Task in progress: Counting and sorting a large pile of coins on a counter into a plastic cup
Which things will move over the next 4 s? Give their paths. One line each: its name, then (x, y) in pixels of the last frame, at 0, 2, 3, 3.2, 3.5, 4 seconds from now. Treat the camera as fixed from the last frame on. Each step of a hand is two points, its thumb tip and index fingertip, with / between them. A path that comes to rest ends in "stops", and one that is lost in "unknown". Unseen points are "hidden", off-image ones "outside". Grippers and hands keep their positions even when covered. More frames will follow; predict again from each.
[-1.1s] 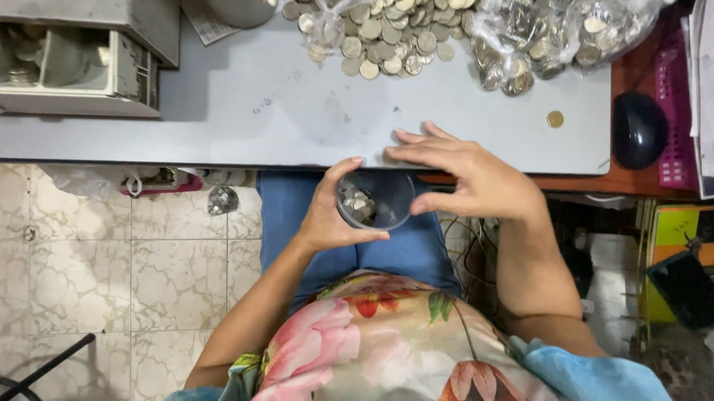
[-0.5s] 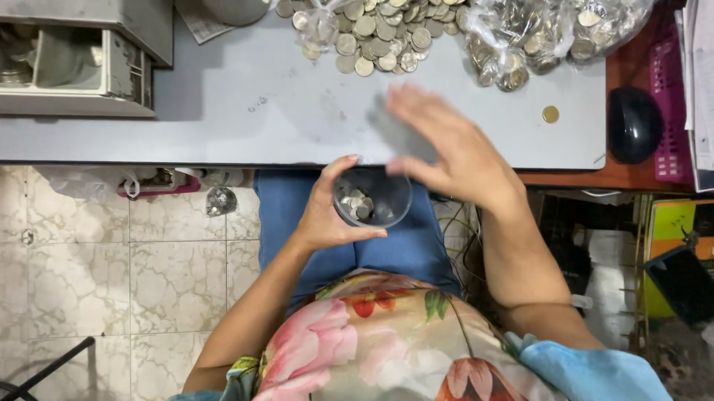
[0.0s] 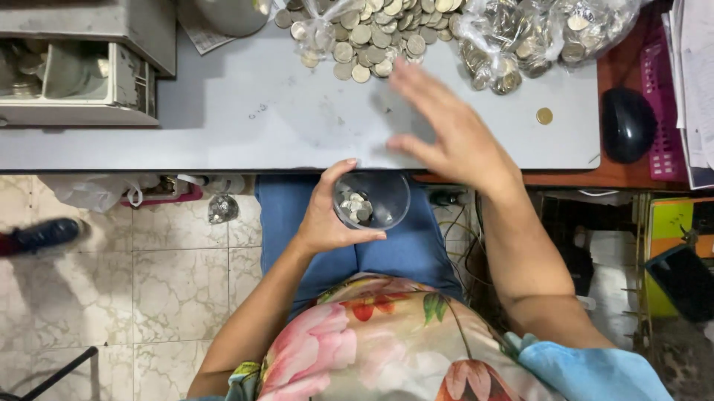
right hand: (389, 149)/(388, 81) (394, 53)/outside (390, 228)/(373, 173) (376, 198)/(377, 124) (404, 201)/(399, 133) (381, 182)/(390, 110)

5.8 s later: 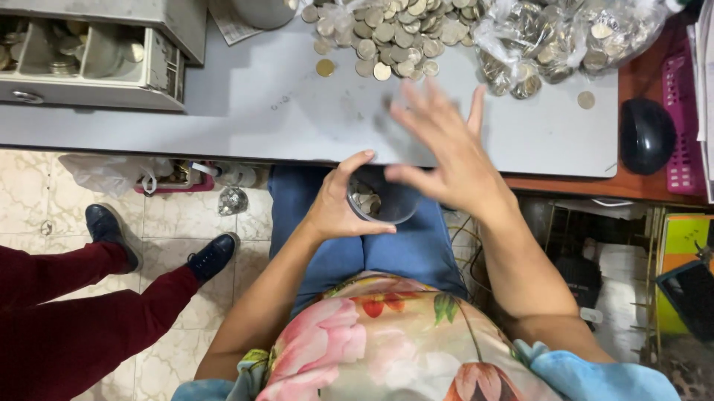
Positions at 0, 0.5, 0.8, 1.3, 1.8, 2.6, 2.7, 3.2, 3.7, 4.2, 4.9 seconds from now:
right hand: (388, 178)/(391, 107) (405, 159)/(413, 90) (400, 202)/(392, 147) (398, 201)/(386, 139) (410, 175)/(400, 114) (416, 104)/(441, 37) (419, 120)/(438, 53) (416, 155)/(427, 86) (405, 169)/(416, 101) (410, 200)/(399, 137) (420, 69)/(482, 12)

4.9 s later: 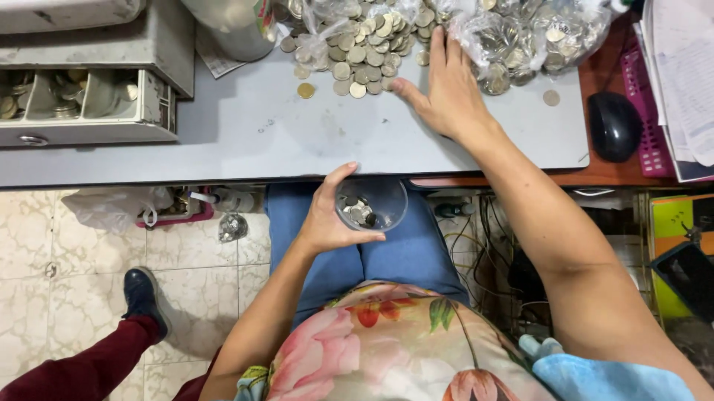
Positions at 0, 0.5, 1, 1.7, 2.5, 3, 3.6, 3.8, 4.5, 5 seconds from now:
right hand: (389, 82)/(439, 27) (390, 120)/(399, 67) (413, 141)/(420, 103) (386, 201)/(388, 158) (399, 153)/(432, 94) (382, 208)/(387, 146) (395, 147)/(398, 101) (393, 115)/(423, 66) (387, 153)/(398, 107) (390, 129)/(404, 78)

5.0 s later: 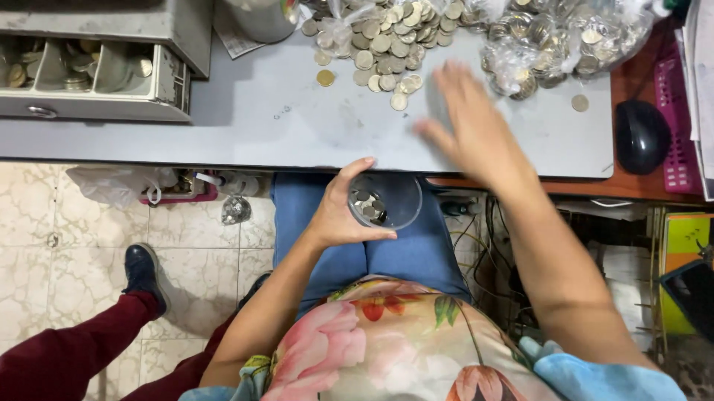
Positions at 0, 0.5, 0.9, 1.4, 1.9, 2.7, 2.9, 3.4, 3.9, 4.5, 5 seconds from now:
right hand: (414, 124)/(433, 72) (387, 208)/(376, 148) (392, 194)/(391, 143) (390, 172)/(398, 103) (366, 180)/(376, 110) (372, 154)/(384, 83) (381, 174)/(388, 112) (385, 161)/(396, 100) (400, 157)/(407, 109) (368, 166)/(369, 101) (372, 130)/(390, 56)

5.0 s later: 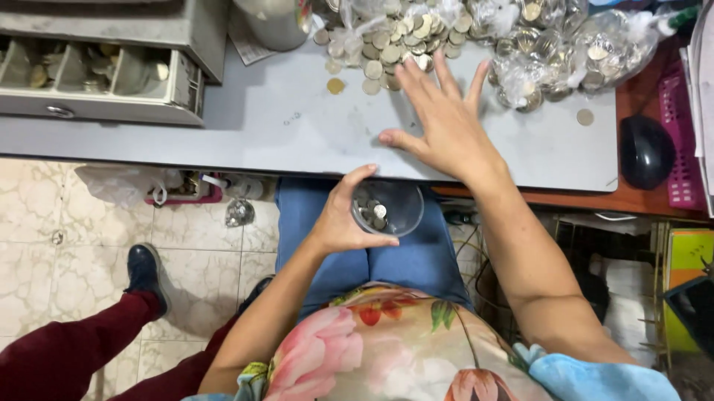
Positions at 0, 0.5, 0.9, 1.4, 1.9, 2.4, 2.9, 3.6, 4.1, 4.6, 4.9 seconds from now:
right hand: (378, 140)/(397, 68) (436, 80)/(465, 41) (408, 111)/(443, 51) (403, 207)/(395, 157) (407, 220)/(392, 162) (411, 179)/(405, 125) (417, 134)/(432, 76) (391, 157)/(404, 97) (395, 234)/(380, 177) (403, 221)/(389, 159) (397, 203)/(392, 138)

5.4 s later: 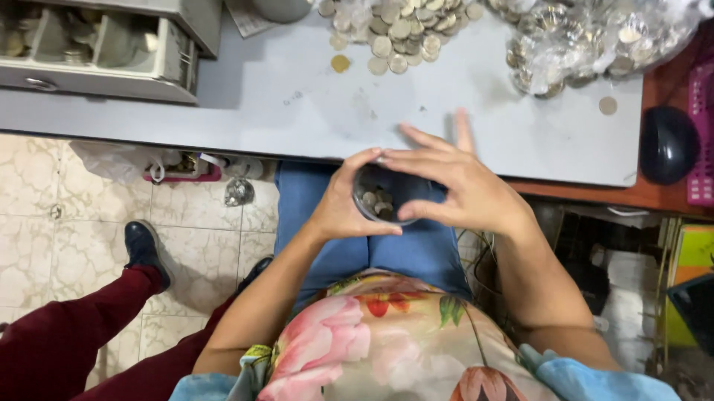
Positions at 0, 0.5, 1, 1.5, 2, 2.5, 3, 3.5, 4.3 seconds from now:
right hand: (401, 208)/(387, 146) (391, 174)/(386, 134) (399, 162)/(396, 118) (405, 151)/(408, 85) (407, 162)/(405, 102) (380, 151)/(383, 81) (390, 133)/(401, 66) (388, 135)/(394, 65) (333, 133)/(332, 71)

